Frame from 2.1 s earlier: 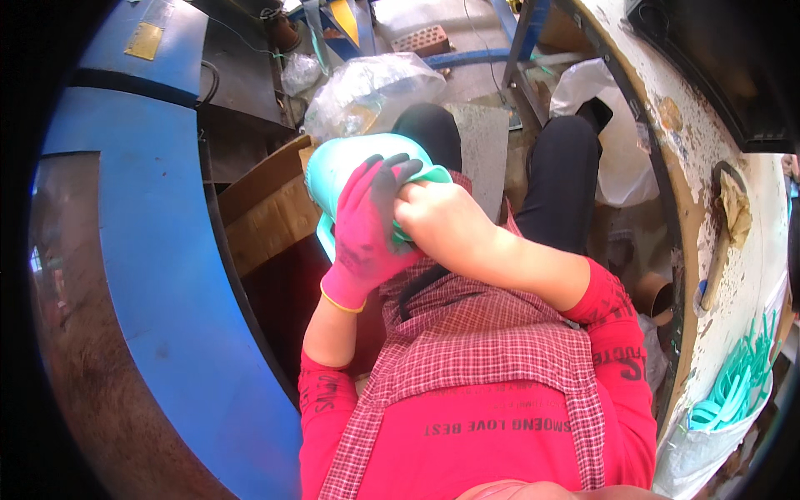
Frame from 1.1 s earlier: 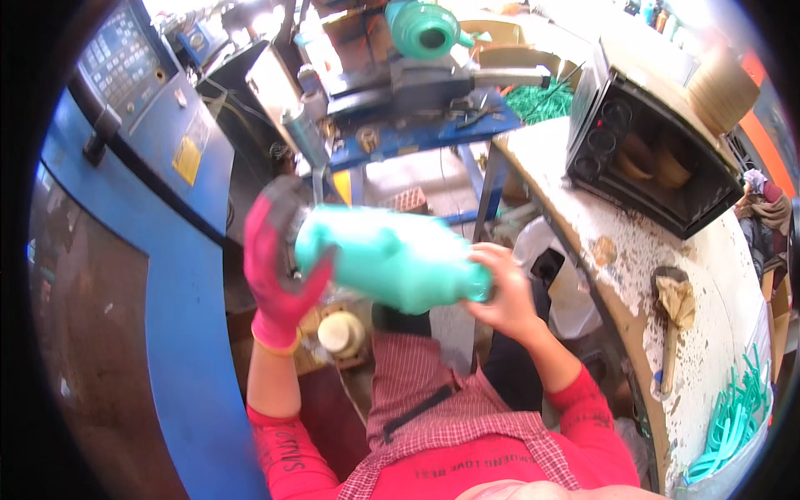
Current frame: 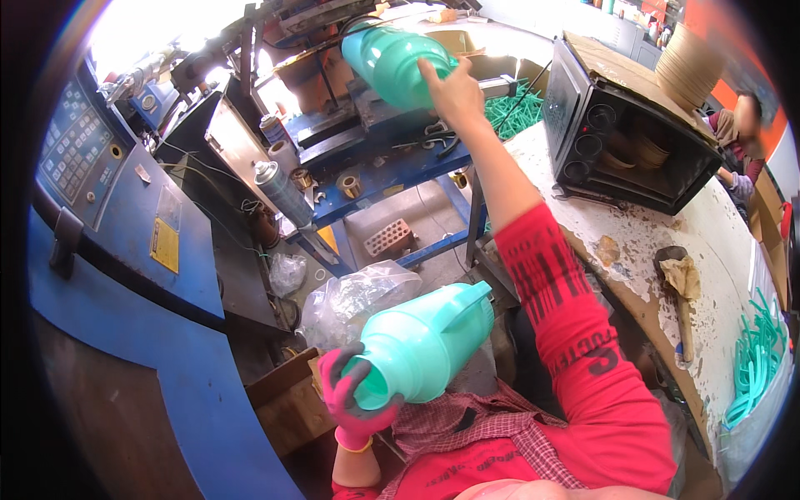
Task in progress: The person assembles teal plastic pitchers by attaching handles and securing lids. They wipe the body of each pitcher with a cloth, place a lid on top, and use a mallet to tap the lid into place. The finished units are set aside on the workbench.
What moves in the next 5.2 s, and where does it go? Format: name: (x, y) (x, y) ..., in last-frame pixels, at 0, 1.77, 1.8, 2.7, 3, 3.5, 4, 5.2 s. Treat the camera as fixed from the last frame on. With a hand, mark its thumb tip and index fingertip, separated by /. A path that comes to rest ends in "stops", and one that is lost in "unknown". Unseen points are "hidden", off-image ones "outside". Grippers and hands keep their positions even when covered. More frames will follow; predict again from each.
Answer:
teal plastic pitcher body: (400, 65) hidden hidden (354, 81) stops
teal plastic pitcher body: (425, 340) (487, 382) stops
tan plastic ring: hidden (497, 347) (490, 356) hidden hidden hidden hidden (490, 366)
cream round pressing cap: hidden (352, 381) (352, 379) (505, 365) (488, 362) (488, 358) (489, 359) (357, 364)
wooden-handled mallet: (679, 297) (679, 297) (679, 297) (670, 275) (708, 243) (529, 347) (619, 359) (663, 271)
left hand: (399, 393)/(365, 365) (366, 397)/(336, 380) (366, 396)/(339, 380) (478, 401)/(489, 341) (473, 394)/(475, 327) (477, 385)/(465, 323) (476, 385)/(463, 328) (345, 362)/(312, 349)
right hand: (419, 65)/(465, 65) (572, 275)/(564, 279) (542, 300)/(537, 302) (670, 283)/(682, 268) (696, 265)/(690, 260) (519, 370)/(528, 359) (553, 370)/(555, 361) (663, 350)/(665, 339)

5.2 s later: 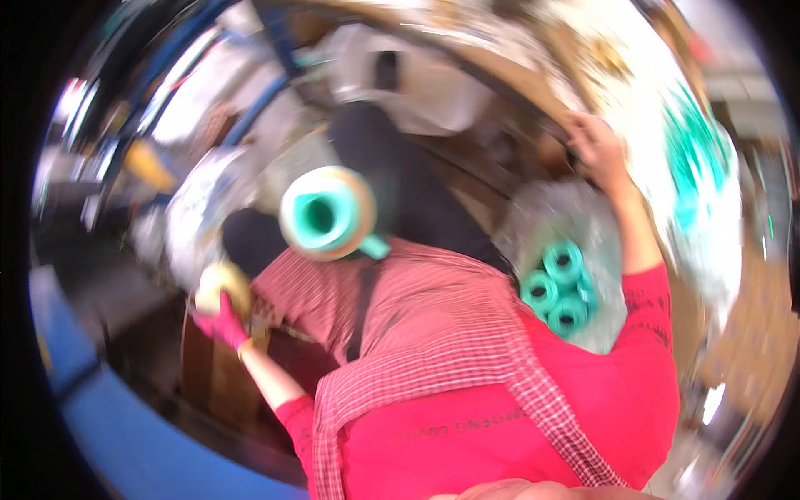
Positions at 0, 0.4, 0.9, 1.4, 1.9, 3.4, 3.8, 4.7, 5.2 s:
teal plastic pitcher body: (330, 215) (330, 215) (280, 198) (257, 143) (320, 157) (280, 148) (257, 145) (283, 144) (333, 171)
tan plastic ring: (340, 210) (340, 210) (261, 200) (161, 233) (216, 246) (173, 269) (165, 271) (185, 245) (230, 247)
cream round pressing cap: (222, 289) (249, 310) stops
teal screw-on base lid: hidden hidden hidden hidden (457, 62) (425, 41) (409, 28) (395, 78) (455, 112)
left hand: (221, 289)/(189, 300) (203, 257)/(180, 238) (197, 213)/(178, 161) (118, 235)/(141, 234) (193, 239)/(215, 218) (151, 291)/(151, 254) (151, 283)/(148, 252) (164, 240)/(170, 218) (199, 238)/(219, 221)
right hand: (574, 133)/(573, 119) (553, 315)/(554, 311) (523, 344)/(523, 335) (547, 324)/(545, 305) (519, 76)/(475, 49) (445, 90)/(430, 34) (417, 75)/(407, 29) (580, 28)/outside (460, 103)/(453, 56)

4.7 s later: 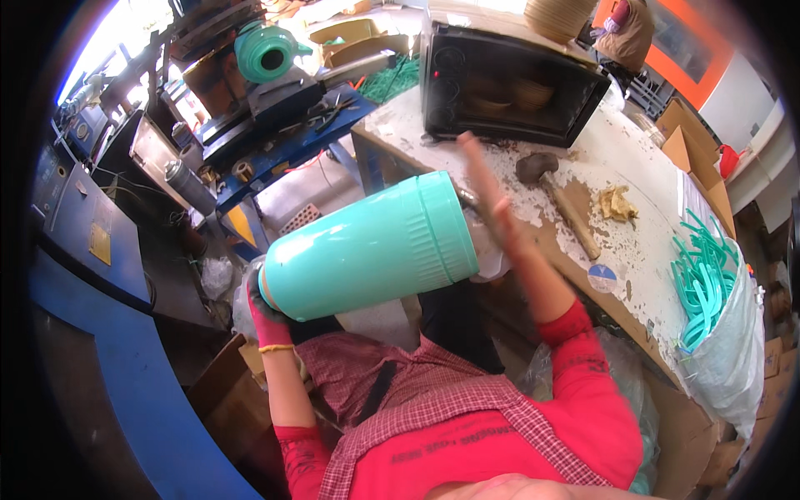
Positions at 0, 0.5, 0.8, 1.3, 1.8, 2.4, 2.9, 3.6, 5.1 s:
teal plastic pitcher body: (360, 254) (393, 282) (390, 286) (395, 289) (382, 311) (360, 308) (391, 346) (405, 341) (420, 352)
tan plastic ring: (265, 286) (296, 308) (294, 305) (285, 294) (269, 304) (226, 295) (399, 335) (408, 341) (420, 343)
teal screw-on base lid: (450, 226) (478, 254) (475, 261) (490, 275) (477, 311) (483, 304) hidden hidden hidden
teal plastic carrying handle: hidden hidden hidden hidden hidden hidden hidden (365, 258) (402, 247)
left hand: (250, 274)/(260, 263) (276, 289)/(293, 288) (272, 287)/(283, 282) (261, 286)/(268, 279) (246, 308)/(260, 286) (270, 294)/(264, 273) (475, 391)/(486, 371) (306, 308)/(346, 285) (363, 345)/(364, 316)
right hand: (523, 190)/(483, 130) (479, 246)/(484, 213) (476, 263)/(478, 234) (515, 250)/(487, 210) (515, 288)/(477, 248) (524, 289)/(507, 286) (562, 214)/(558, 214) (431, 264)/(418, 269) (446, 258)/(419, 267)

